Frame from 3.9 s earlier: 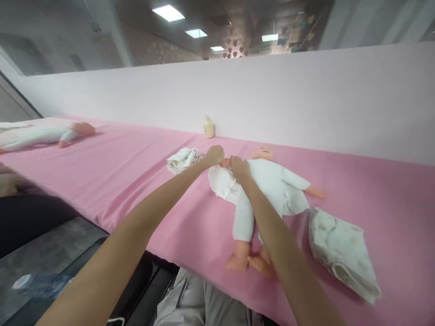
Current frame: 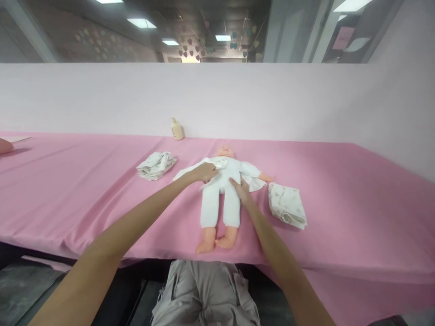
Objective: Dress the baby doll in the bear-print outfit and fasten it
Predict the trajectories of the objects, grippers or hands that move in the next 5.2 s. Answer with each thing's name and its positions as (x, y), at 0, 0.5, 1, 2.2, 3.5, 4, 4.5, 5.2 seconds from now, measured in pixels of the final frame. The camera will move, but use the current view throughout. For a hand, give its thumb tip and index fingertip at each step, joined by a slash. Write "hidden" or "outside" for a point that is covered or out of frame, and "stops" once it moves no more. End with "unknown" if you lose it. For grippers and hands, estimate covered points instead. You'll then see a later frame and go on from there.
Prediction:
white long-sleeved baby shirt: (209, 167) (206, 165) (206, 165) (206, 165) (212, 167) (245, 175) (246, 175) (249, 175)
left hand: (219, 173)/(215, 178) (227, 180)/(229, 170) unknown
right hand: (231, 178)/(232, 175) (231, 177)/(232, 175) (231, 177)/(232, 176) (231, 178)/(233, 175) (239, 160)/(242, 160) (248, 156)/(250, 154) unknown

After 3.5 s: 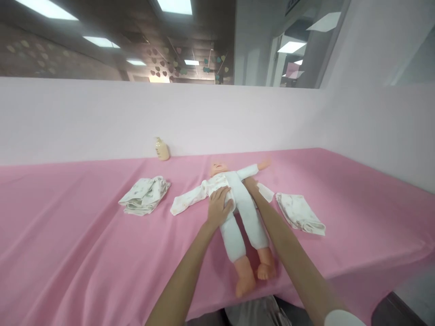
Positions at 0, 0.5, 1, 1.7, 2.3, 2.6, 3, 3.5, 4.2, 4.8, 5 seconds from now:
baby doll with white cloth body: (237, 197) (237, 197) (238, 196) (237, 200) (229, 199) (227, 199) (227, 198) (231, 200) (232, 206) stops
white long-sleeved baby shirt: (216, 186) (255, 189) (257, 189) (258, 189) (259, 188) (257, 189) (254, 186) (241, 184) (237, 187) (232, 188) (232, 188)
left hand: (232, 198)/(231, 189) (230, 199)/(230, 188) (230, 199)/(230, 188) (249, 178)/(247, 162) (246, 174)/(254, 166) (245, 175)/(254, 165) (247, 176)/(248, 168) (239, 172)/(238, 167) (235, 201)/(227, 192) (228, 205)/(228, 191) (228, 205)/(230, 194)
right hand: (241, 175)/(243, 174) (253, 170)/(253, 167) unknown

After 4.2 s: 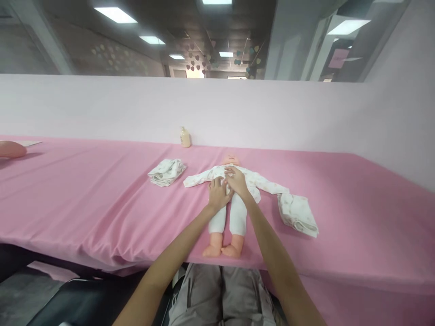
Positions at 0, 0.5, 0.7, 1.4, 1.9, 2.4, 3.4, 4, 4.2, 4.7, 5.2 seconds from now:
baby doll with white cloth body: (230, 192) (230, 192) (230, 192) (230, 192) (230, 192) (229, 183) stops
white long-sleeved baby shirt: (238, 177) (234, 178) (234, 178) (230, 178) (250, 183) stops
bear-print baby pants: (298, 214) (298, 214) (298, 214) (298, 214) (298, 214) (298, 214) (280, 211) (234, 205) stops
left hand: (233, 189)/(228, 180) (227, 191)/(229, 180) (227, 191)/(231, 182) (201, 182)/(203, 178) (218, 184)/(218, 181) (219, 182)/(216, 179) (218, 184)/(222, 180) (227, 187)/(228, 180) (226, 189)/(228, 181) (222, 187)/(225, 181) (221, 185)/(224, 185)
right hand: (229, 175)/(226, 169) (231, 182)/(240, 180) (235, 188)/(238, 188) (228, 184)/(231, 181) (273, 186)/(286, 186) (233, 217)/(237, 200) (287, 194)/(289, 190) (227, 192)/(230, 179) (226, 192)/(228, 182) (228, 190)/(234, 186) (225, 193)/(230, 198)

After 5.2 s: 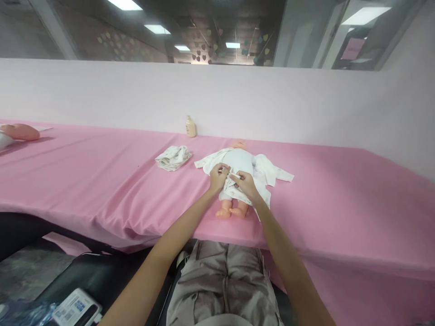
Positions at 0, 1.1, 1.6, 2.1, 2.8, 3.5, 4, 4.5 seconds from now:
bear-print baby pants: (239, 189) (275, 181) (245, 212) (243, 216) (244, 218) (243, 218) (245, 213) (246, 215)
left hand: (227, 168)/(230, 169) (226, 88)/(228, 88) (232, 171)/(233, 160) (235, 175)/(234, 174) (199, 166)/(201, 167) (199, 169)/(192, 165) (236, 172)/(233, 168) (236, 172)/(235, 168)
right hand: (231, 175)/(236, 181) (305, 93)/(317, 89) (238, 170)/(240, 160) (242, 175)/(237, 172) (239, 176)/(233, 174) (237, 177)/(233, 175) (242, 166)/(242, 168) (236, 173)/(237, 173)

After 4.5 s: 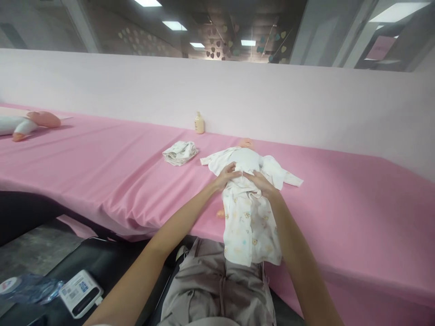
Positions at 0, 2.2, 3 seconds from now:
bear-print baby pants: (249, 218) (250, 211) (252, 208)
right hand: (242, 173)/(242, 173) (242, 171)/(243, 170) (236, 181)/(235, 174)

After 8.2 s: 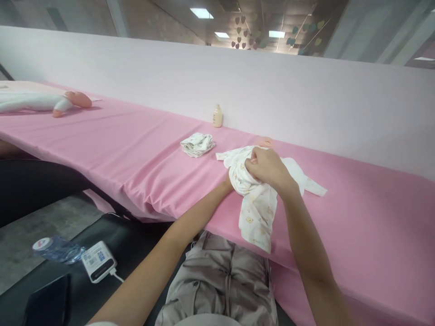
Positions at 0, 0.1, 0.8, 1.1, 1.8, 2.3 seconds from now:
bear-print baby pants: (255, 199) (256, 205) (252, 210) (251, 202) (250, 206) (252, 206)
right hand: (253, 163)/(254, 165) (249, 178)/(253, 178) (239, 202)/(231, 192) (240, 206)/(226, 192) (257, 180)/(257, 183) (263, 176)/(263, 177)

